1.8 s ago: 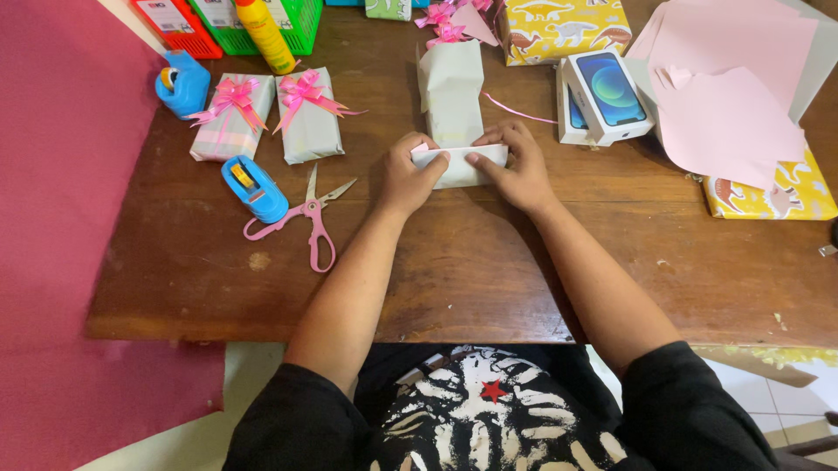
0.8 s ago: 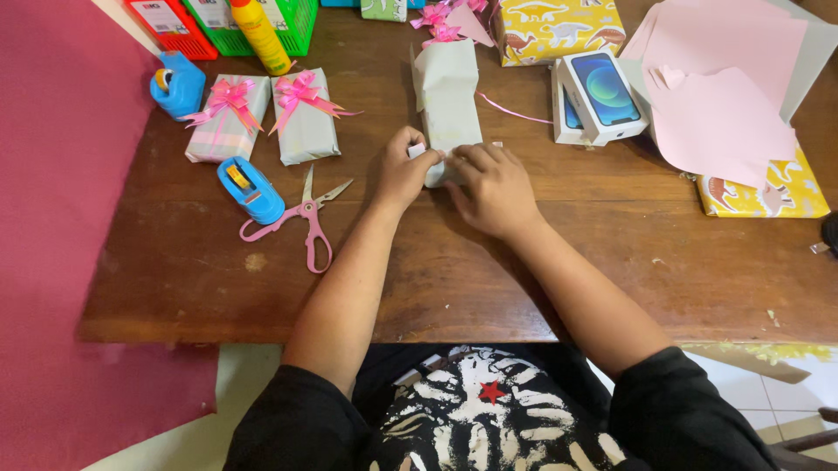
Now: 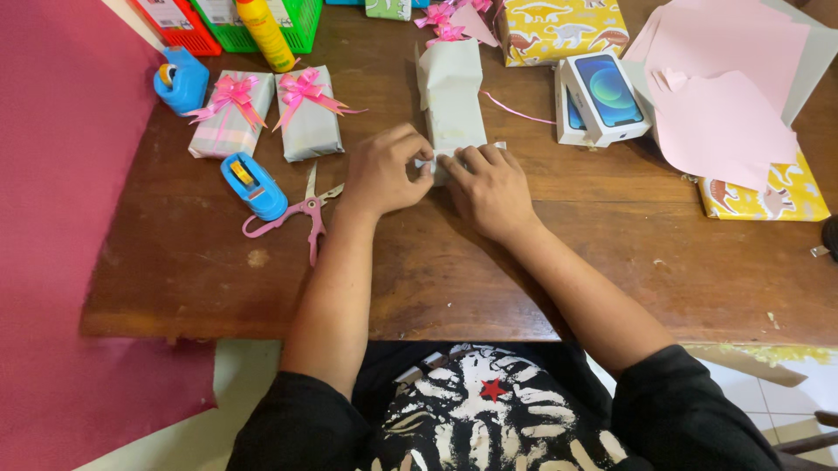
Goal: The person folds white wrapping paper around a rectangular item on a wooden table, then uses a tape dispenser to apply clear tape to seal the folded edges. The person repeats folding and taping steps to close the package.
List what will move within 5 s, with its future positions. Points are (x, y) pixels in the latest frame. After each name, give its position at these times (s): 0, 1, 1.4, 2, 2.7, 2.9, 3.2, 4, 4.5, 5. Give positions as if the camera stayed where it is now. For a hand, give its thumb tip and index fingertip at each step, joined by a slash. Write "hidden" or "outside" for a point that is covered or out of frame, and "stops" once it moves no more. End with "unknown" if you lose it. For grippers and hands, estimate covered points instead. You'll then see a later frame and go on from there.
left hand: (429, 165)/(425, 157) (421, 179)/(426, 161) (428, 180)/(423, 162) (434, 173)/(430, 166) (420, 158)/(423, 163) (419, 161)/(413, 149) (423, 157)/(418, 149) (431, 171)/(430, 160) (423, 167)/(414, 144) (429, 156)/(420, 140)

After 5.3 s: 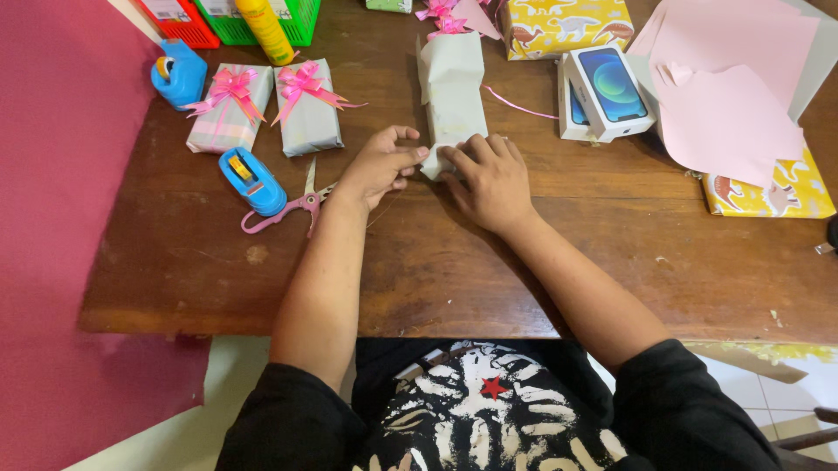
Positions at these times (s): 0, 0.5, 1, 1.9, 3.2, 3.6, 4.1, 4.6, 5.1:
left hand: (426, 150)/(418, 137) (425, 156)/(423, 157) (431, 169)/(427, 160) (425, 165)/(426, 159) (424, 153)/(422, 152) (428, 172)/(424, 163) (428, 170)/(423, 161) (425, 163)/(414, 160) (421, 153)/(409, 146)

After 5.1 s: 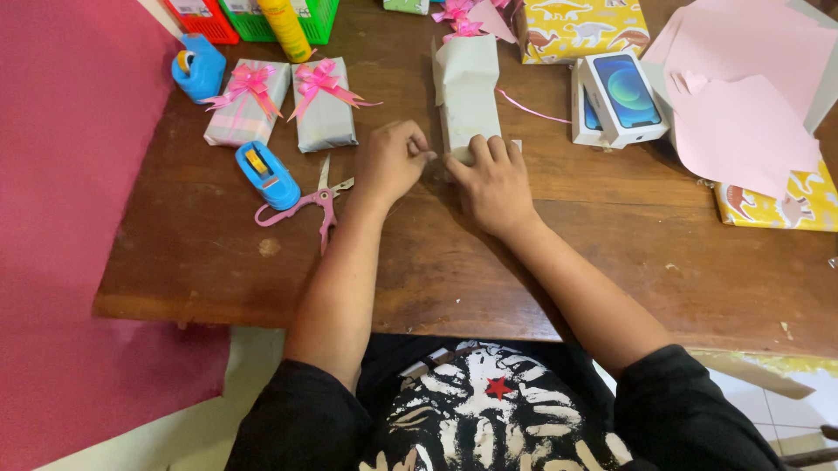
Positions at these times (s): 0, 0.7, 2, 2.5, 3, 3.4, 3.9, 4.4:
blue tape dispenser with yellow roll: (267, 175) (279, 184) (319, 153) (317, 150) (317, 149) (317, 150) (311, 148) (312, 145)
piece of clear tape: hidden hidden hidden hidden hidden hidden (330, 189) (339, 173)
left hand: (431, 154)/(420, 147) (271, 184)/(261, 191) (325, 159)/(324, 168) (332, 183)/(329, 194) (335, 191)/(329, 197) (338, 195)/(332, 200) (344, 199)/(334, 205) (353, 198)/(336, 201)
right hand: (450, 187)/(449, 161) (393, 202)/(385, 170) (339, 180)/(323, 151) (340, 178)/(320, 153) (328, 176)/(316, 158) (330, 178)/(312, 156) (336, 186)/(304, 152) (333, 146)/(321, 140)

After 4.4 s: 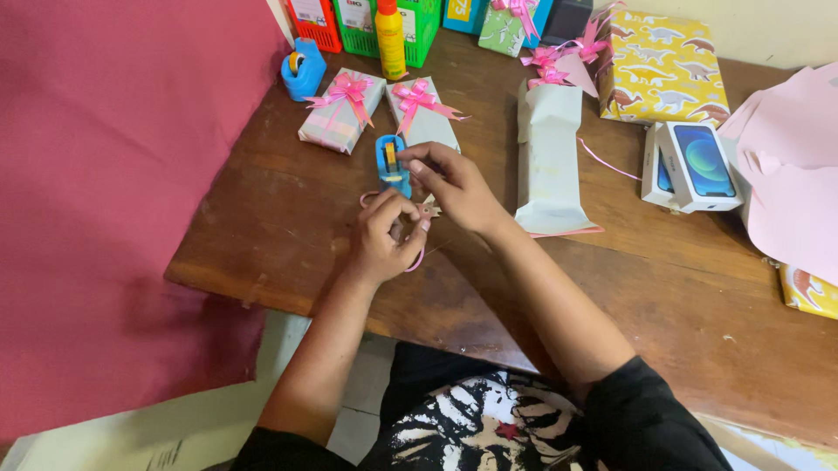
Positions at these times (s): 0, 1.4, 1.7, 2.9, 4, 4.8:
white paper-wrapped package: (551, 160) (551, 160) (551, 160) (545, 144) stops
piece of clear tape: (416, 194) (562, 175) (553, 178) (550, 181) stops
left hand: (426, 220)/(411, 220) (545, 197)/(544, 166) (551, 184)/(544, 183) (542, 198)/(540, 169) (537, 200)/(533, 195) (532, 198)/(538, 188)
right hand: (414, 169)/(402, 161) (573, 171)/(569, 179) (565, 176)/(558, 178) (548, 191)/(549, 184) stops

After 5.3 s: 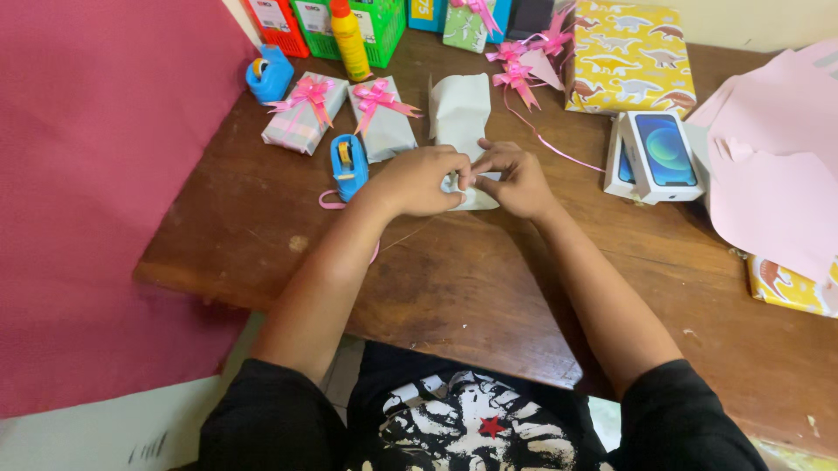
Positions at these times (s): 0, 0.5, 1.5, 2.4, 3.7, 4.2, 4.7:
piece of clear tape: (470, 177) (467, 179) (465, 176) (463, 171) (457, 163) stops
left hand: (461, 199)/(461, 185) (460, 206)/(456, 195) (459, 182)/(458, 180) (446, 186)/(454, 186) (454, 161)/(445, 158) (458, 159)/(445, 155) (454, 156)/(439, 152)
right hand: (473, 182)/(468, 176) (470, 183)/(470, 173) (470, 181)/(465, 176) (471, 182)/(458, 177) (463, 176)/(463, 178) (468, 178)/(459, 172) (475, 203)/(477, 189)

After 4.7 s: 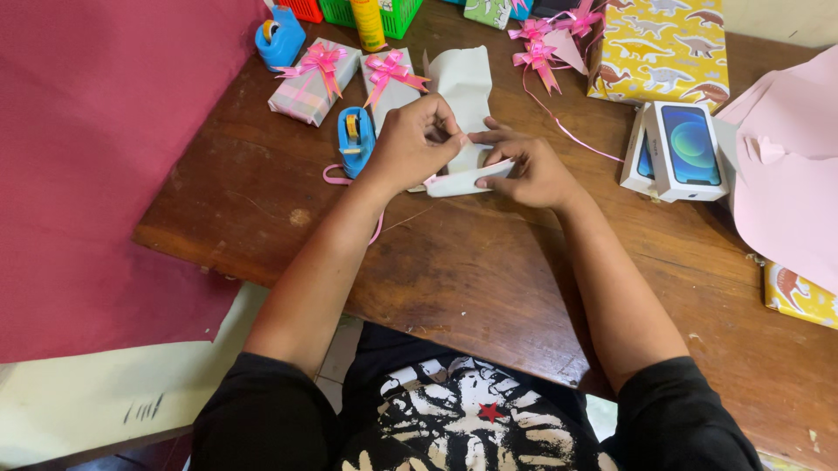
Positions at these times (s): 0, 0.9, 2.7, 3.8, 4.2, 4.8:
piece of clear tape: (466, 140) (475, 135) (469, 137) (465, 138) (463, 144) (467, 167)
left hand: (465, 137)/(450, 132) (468, 180)/(460, 141) (474, 172)/(463, 131) (462, 176)/(458, 130) (462, 167)/(452, 128) (459, 193)/(457, 188)
right hand: (483, 189)/(486, 175) (487, 153)/(493, 141) unknown

